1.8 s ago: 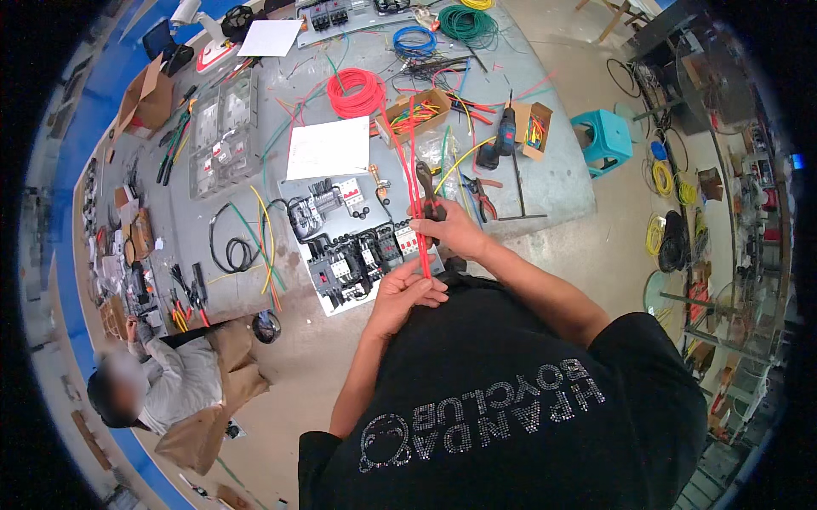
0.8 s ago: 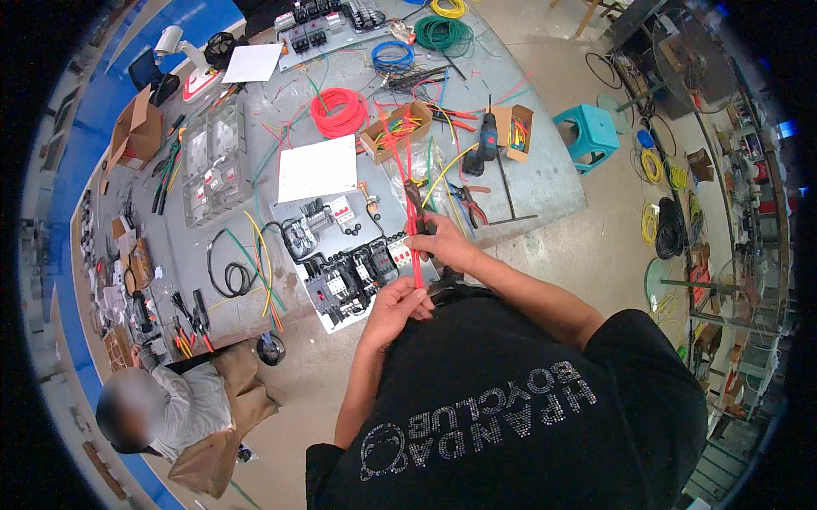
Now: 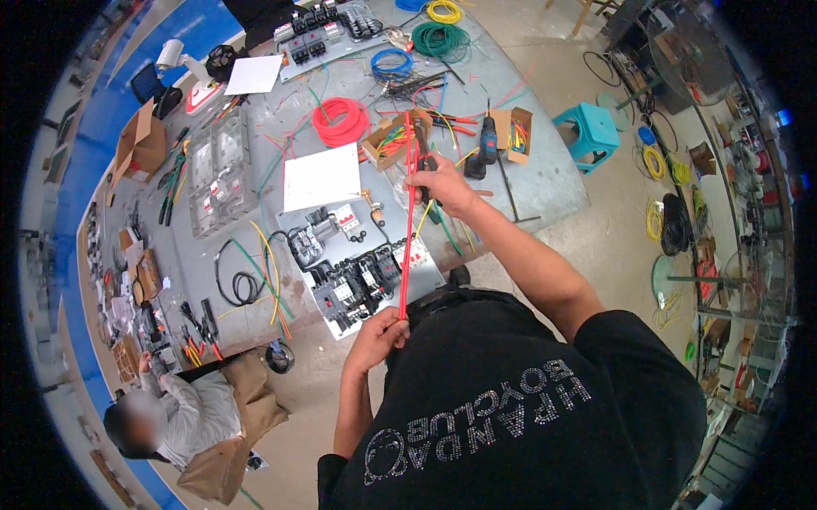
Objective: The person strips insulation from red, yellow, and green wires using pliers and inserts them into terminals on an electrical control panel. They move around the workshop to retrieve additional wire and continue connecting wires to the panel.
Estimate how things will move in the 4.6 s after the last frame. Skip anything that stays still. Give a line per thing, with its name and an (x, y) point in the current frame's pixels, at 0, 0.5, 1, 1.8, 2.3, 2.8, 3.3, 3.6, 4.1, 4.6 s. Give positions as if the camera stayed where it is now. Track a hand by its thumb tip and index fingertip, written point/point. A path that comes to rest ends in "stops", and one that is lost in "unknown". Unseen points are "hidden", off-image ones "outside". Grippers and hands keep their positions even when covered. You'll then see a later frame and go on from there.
dark-handled cable cutter pliers: (425, 156) (440, 131) (451, 121) (461, 125) (470, 129) (466, 130) (469, 131) (466, 134) (463, 138) (449, 159)
red sleeving length: (408, 217) (413, 220) (416, 223) (404, 227) (403, 233) (415, 222) (415, 222) (417, 224) stops
red sleeving length: (412, 217) (417, 220) (420, 223) (411, 230) (410, 235) (422, 224) (422, 224) (424, 225) (426, 226) (432, 224)
left hand: (405, 323)/(405, 324) (401, 332)/(406, 329) (398, 335)/(403, 332) (361, 331)/(379, 321) (361, 330)/(374, 305) (386, 333)/(393, 312) (388, 331)/(396, 313) (390, 331)/(396, 314) (398, 326)/(402, 314) (403, 319)/(414, 317)
right hand: (408, 178)/(410, 166) (421, 155)/(418, 140) (433, 142)/(428, 126) (438, 140)/(440, 130) (445, 140)/(448, 132) (445, 141)/(446, 132) (447, 142)/(447, 135) (445, 146)/(445, 140) (441, 154)/(443, 147) (431, 176)/(434, 174)

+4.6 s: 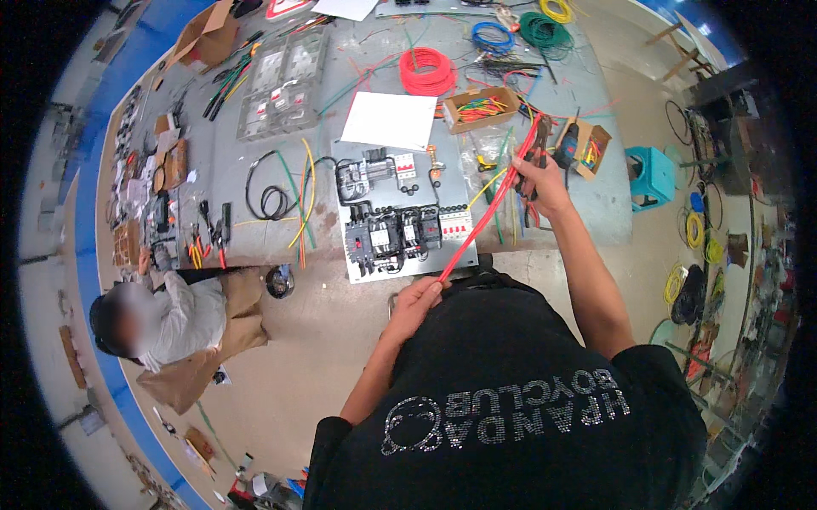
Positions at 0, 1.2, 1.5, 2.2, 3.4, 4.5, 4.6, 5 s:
dark-handled cable cutter pliers: (537, 149) (534, 197) (522, 194) (528, 258) (527, 278) (565, 316) (578, 324) (602, 352)
red sleeving length: (495, 201) (404, 190) (373, 204) (294, 191) (308, 200) hidden hidden hidden
red sleeving length: (499, 204) (529, 197) (512, 186) (512, 186) hidden hidden hidden hidden
left hand: (438, 286)/(448, 287) (406, 278)/(415, 276) (390, 288)/(398, 284) (308, 245)/(312, 244) (394, 226)/(391, 226) (494, 254)/(487, 255) (510, 263)/(503, 265) (575, 258)/(568, 260)
right hand: (516, 158)/(517, 157) (526, 192)/(526, 194) (521, 198)/(521, 200) (521, 270)/(524, 273) (516, 287)/(519, 295) (559, 315)/(554, 321) (576, 322)/(570, 328) (600, 346)/(591, 357)

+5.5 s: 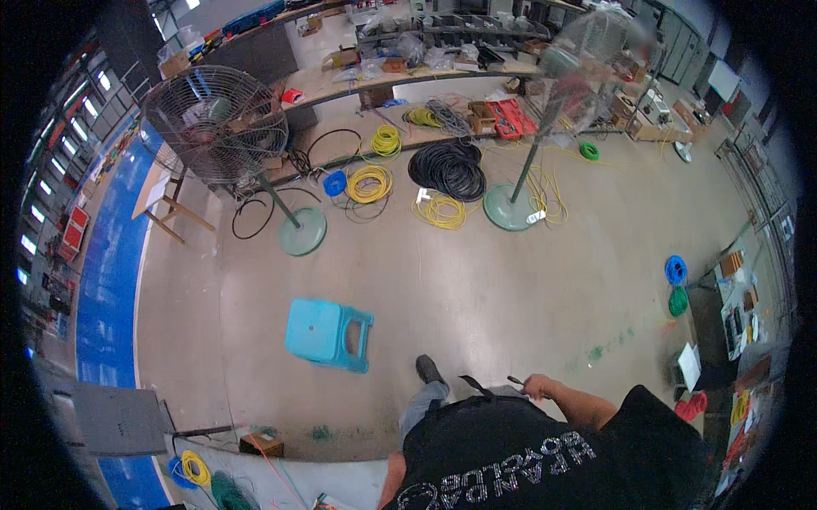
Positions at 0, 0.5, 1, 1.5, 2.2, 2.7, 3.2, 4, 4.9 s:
dark-handled cable cutter pliers: (520, 382) (480, 297) (434, 188) (389, 160) (383, 169) (376, 157) (383, 162) (356, 124) (385, 342)
red sleeving length: hidden hidden hidden (416, 131) (416, 131) (414, 127) (388, 140) (362, 94) (305, 318)
left hand: (410, 450)/(404, 447) (347, 348)/(350, 351) (345, 233)/(349, 239) (387, 154)/(396, 158) (381, 168)/(386, 169) (375, 154)/(380, 160) (385, 157)/(389, 160) (366, 115)/(372, 120) (368, 327)/(375, 332)
right hand: (521, 393)/(529, 397) (473, 302)/(485, 309) (427, 193)/(439, 198) (384, 160)/(386, 160) (416, 150)/(420, 151) (414, 140)/(418, 142) (392, 156)/(393, 159) (361, 99)/(359, 104) (328, 326)/(328, 332)

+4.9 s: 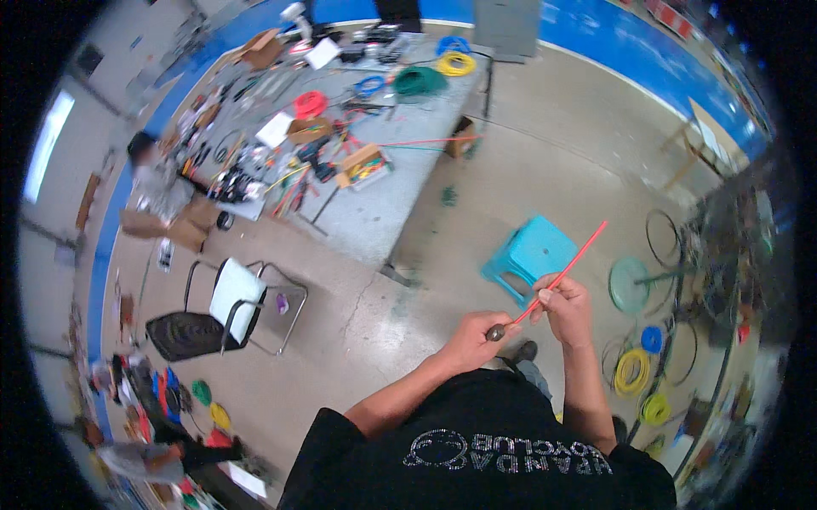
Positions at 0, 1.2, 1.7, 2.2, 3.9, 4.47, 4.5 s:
dark-handled cable cutter pliers: (494, 334) (283, 274) (216, 271) (201, 262) (198, 183) (213, 198) (214, 199)
red sleeving length: (562, 273) (282, 207) (222, 210) (209, 211) (225, 151) (236, 173) (238, 173)
left hand: (517, 330)/(509, 332) (289, 254)/(296, 262) (219, 256)/(228, 254) (204, 249)/(211, 252) (201, 179)/(204, 182) (217, 195)/(219, 198) (219, 196)/(221, 199)
right hand: (542, 293)/(537, 289) (276, 223)/(282, 233) (214, 229)/(217, 234) (196, 228)/(201, 232) (218, 147)/(221, 148) (242, 155)/(244, 159) (243, 155)/(246, 159)

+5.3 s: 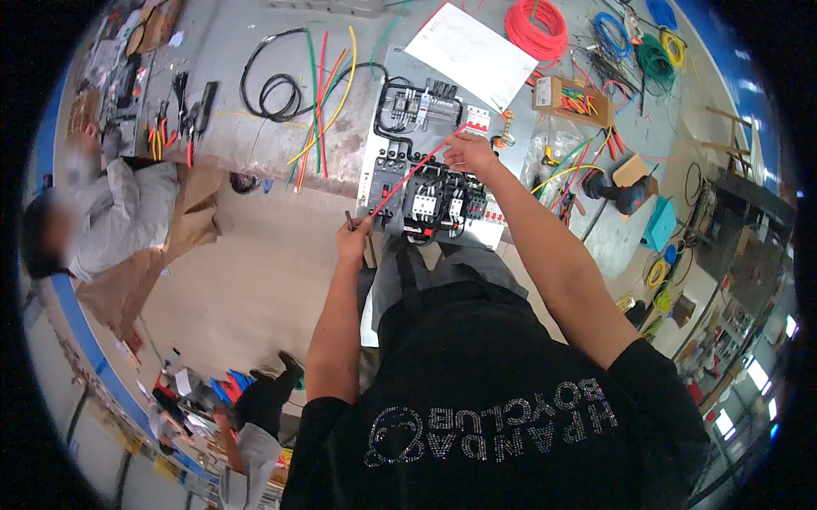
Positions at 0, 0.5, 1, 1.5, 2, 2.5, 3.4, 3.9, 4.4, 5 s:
dark-handled cable cutter pliers: (351, 226) (346, 230) (343, 229) (343, 228) (343, 228) (344, 228) (360, 210) (359, 245) (353, 261) (349, 264)
red sleeving length: (414, 171) (410, 171) (408, 169) (407, 170) (408, 169) (405, 171) (476, 130) (485, 133) (469, 138) (462, 145)
left hand: (369, 217)/(368, 222) (363, 220)/(362, 226) (362, 220)/(359, 225) (363, 220)/(360, 226) (364, 220)/(360, 227) (363, 220)/(361, 229) (381, 201)/(380, 204) (376, 241)/(376, 245) (367, 255)/(368, 258) (364, 259)/(364, 262)
right hand: (447, 136)/(446, 143) (441, 138)/(443, 145) (439, 139)/(439, 144) (439, 136)/(439, 139) (432, 140)/(434, 140) (418, 157)/(423, 149) (464, 130)/(459, 134) (467, 145)/(465, 146) (450, 158)/(452, 157) (444, 165)/(447, 160)

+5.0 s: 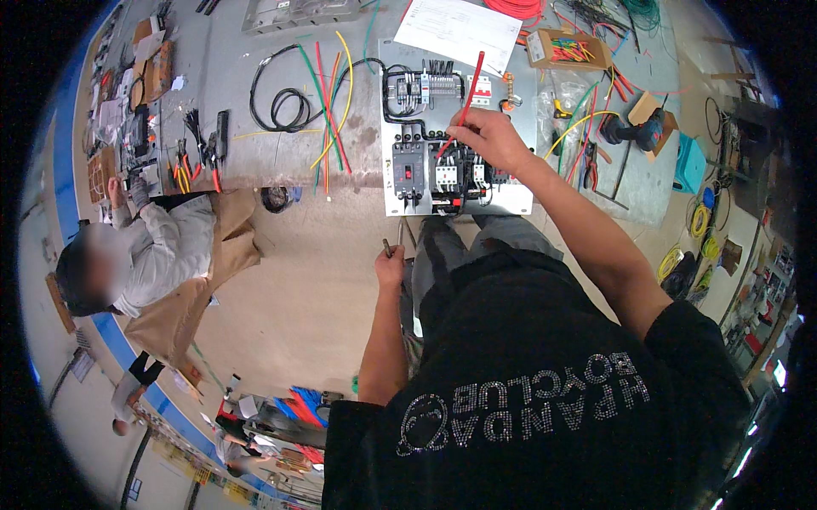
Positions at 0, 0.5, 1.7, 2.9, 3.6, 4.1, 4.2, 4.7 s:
dark-handled cable cutter pliers: (388, 252) (384, 258) (417, 291) (460, 253) (508, 266) (509, 267) (514, 262) (503, 250)
red sleeving length: (466, 108) (454, 109) (431, 177) (569, 184) (575, 176) (582, 180) (587, 179) (599, 199)
left hand: (402, 245)/(403, 249) (397, 252)/(397, 256) (425, 281)/(427, 285) (480, 246)/(479, 241) (530, 261)/(526, 260) (531, 263)/(528, 268) (535, 261)/(532, 266) (524, 253)/(517, 251)
right hand: (454, 131)/(456, 126) (440, 138)/(450, 134) (439, 195)/(440, 183) (570, 175)/(558, 178) (570, 187)/(556, 182) (580, 188)/(571, 174) (586, 185)/(576, 172) (620, 184)/(593, 195)

